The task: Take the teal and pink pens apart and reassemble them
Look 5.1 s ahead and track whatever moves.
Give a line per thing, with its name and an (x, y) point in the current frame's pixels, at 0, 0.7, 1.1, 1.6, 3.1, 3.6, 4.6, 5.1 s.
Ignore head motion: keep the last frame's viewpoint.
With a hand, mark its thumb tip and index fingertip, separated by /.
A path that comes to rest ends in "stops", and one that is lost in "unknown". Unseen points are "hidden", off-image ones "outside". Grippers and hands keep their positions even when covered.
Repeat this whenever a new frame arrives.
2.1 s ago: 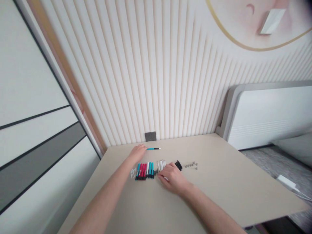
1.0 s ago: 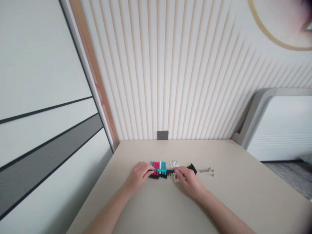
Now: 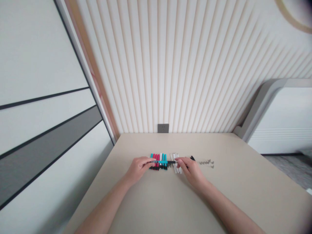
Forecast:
teal pen barrel with black clip: (159, 162) (157, 159) (148, 149) (151, 151) (158, 160) (160, 162) stops
black pen grip section: (171, 162) (170, 159) (159, 147) (162, 150) (171, 160) (171, 161) stops
silver pen tip: (176, 162) (178, 158) (182, 153) (197, 148) hidden hidden hidden hidden
left hand: (154, 163)/(156, 162) (152, 160)/(154, 159) (143, 152)/(145, 149) (146, 154)/(148, 152) (152, 161)/(155, 159) (155, 162)/(157, 164) stops
right hand: (179, 161)/(175, 163) (179, 159)/(177, 159) (185, 155)/(182, 155) (198, 149)/(197, 149) (178, 162)/(173, 159) (174, 162)/(171, 163) (173, 165)/(171, 162) (173, 166)/(170, 163)

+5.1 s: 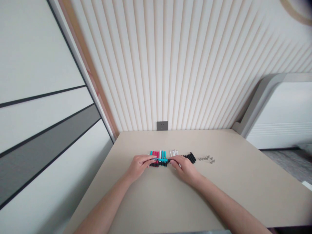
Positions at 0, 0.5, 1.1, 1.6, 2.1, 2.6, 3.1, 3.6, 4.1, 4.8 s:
teal pen barrel with black clip: (159, 160) (159, 159) (152, 151) (151, 150) (160, 163) (160, 163) (152, 152) stops
black pen grip section: (171, 160) (173, 159) (176, 155) (177, 154) (173, 158) (175, 158) (178, 154) (186, 151) (184, 156) (182, 158)
white ink refill: hidden hidden (165, 153) (166, 152) (162, 158) (163, 159) (159, 151) stops
left hand: (155, 161)/(157, 159) (153, 159)/(156, 157) (148, 152)/(150, 152) (148, 151)/(149, 151) (155, 161)/(158, 160) (154, 160)/(156, 160) (148, 153)/(150, 153) stops
right hand: (172, 163)/(169, 160) (174, 161)/(172, 159) (175, 158)/(172, 155) (175, 156)/(173, 154) (172, 160)/(169, 158) (173, 160)/(170, 158) (177, 157)/(174, 154) (187, 151)/(184, 149) (184, 156)/(182, 154) (181, 157)/(179, 155)

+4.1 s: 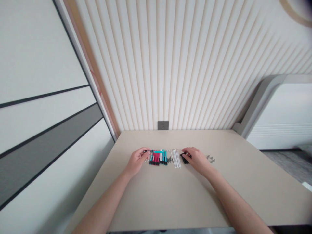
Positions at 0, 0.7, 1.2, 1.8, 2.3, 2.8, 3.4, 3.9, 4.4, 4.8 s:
teal pen barrel with black clip: (154, 151) (154, 151) (156, 154) (153, 150) (154, 150) (166, 163) (163, 160) stops
white ink refill: (161, 150) (161, 150) (161, 153) (161, 148) (160, 148) (169, 153) (177, 151) (175, 156) (174, 159) (174, 159)
left hand: (150, 152)/(152, 152) (150, 152)/(152, 152) (152, 155)/(154, 154) (149, 152)/(151, 150) (150, 152)/(152, 150) (160, 163)/(163, 160) (158, 160)/(161, 160) stops
right hand: (184, 155)/(182, 153) (182, 156)/(179, 154) (179, 154)/(175, 151) (176, 155)/(175, 156) (171, 158)/(172, 159) (172, 154)/(169, 158) (181, 152)/(182, 158) (177, 157)/(175, 156) (177, 159)/(175, 160) (180, 158)/(177, 159)

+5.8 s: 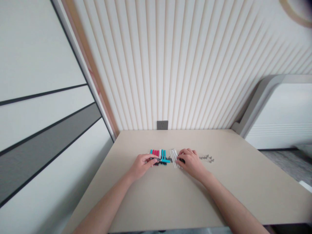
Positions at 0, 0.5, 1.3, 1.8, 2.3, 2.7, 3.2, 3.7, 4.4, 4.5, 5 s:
teal pen barrel with black clip: (162, 161) (162, 161) (162, 161) (162, 161) (162, 160) (162, 161) (162, 162) (159, 165) (152, 158) (144, 156) (139, 157)
left hand: (157, 160)/(159, 160) (157, 160)/(159, 160) (157, 161)/(159, 160) (157, 160)/(159, 160) (157, 161)/(159, 160) (157, 161)/(159, 160) (157, 163)/(159, 161) (157, 164)/(158, 163) (145, 159)/(147, 157) (140, 159)/(141, 156) (137, 162)/(138, 157)
right hand: (177, 160)/(178, 161) (179, 160)/(178, 162) (180, 158)/(179, 162) (181, 162)/(178, 162) (180, 162)/(176, 161) (179, 163)/(176, 159) (171, 167)/(165, 162) (164, 172)/(163, 174) (171, 159)/(167, 158) (173, 158)/(170, 158) (176, 159)/(172, 159)

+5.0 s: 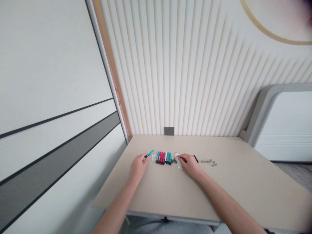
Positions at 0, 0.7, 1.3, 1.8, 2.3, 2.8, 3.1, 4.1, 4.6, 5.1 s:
teal pen barrel with black clip: (148, 154) (157, 156) stops
left hand: (146, 158)/(148, 155) (156, 161)/(157, 159) (159, 163)/(158, 160) (159, 165)/(160, 157) (159, 163)/(160, 156) (160, 165)/(163, 161) (164, 169)/(166, 169) (150, 157)/(150, 158) (157, 164)/(159, 166) (159, 167)/(161, 169)
right hand: (179, 158)/(176, 158) (178, 159)/(175, 159) (178, 160)/(175, 160) (178, 160)/(175, 161) (177, 160)/(175, 160) (171, 165)/(168, 159) (167, 169)/(163, 163) (178, 161)/(174, 160) (184, 153)/(181, 153) (182, 155)/(179, 155)

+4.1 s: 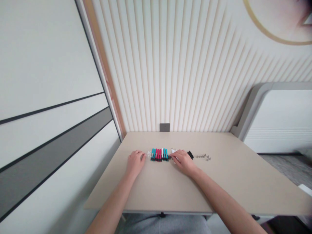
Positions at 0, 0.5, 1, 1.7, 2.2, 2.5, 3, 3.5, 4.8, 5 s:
teal pen barrel with black clip: (155, 155) (155, 155) (155, 155) (155, 155) (154, 153) (154, 152) (164, 162) (164, 158) (167, 155) (167, 155)
left hand: (145, 155)/(145, 156) (153, 162)/(155, 164) (155, 165)/(157, 167) (155, 162)/(158, 148) (156, 164)/(157, 148) (157, 162)/(159, 147) (164, 175)/(169, 154) (162, 160)/(165, 159) (151, 151)/(153, 151) (152, 150)/(152, 151)
right hand: (174, 158)/(170, 157) (180, 150)/(177, 150) (178, 152)/(175, 152) (177, 153)/(173, 153) (173, 157)/(170, 157) (173, 157)/(169, 157) (168, 164)/(163, 162) (168, 164)/(165, 162) (171, 159)/(169, 159) (171, 160)/(169, 159)

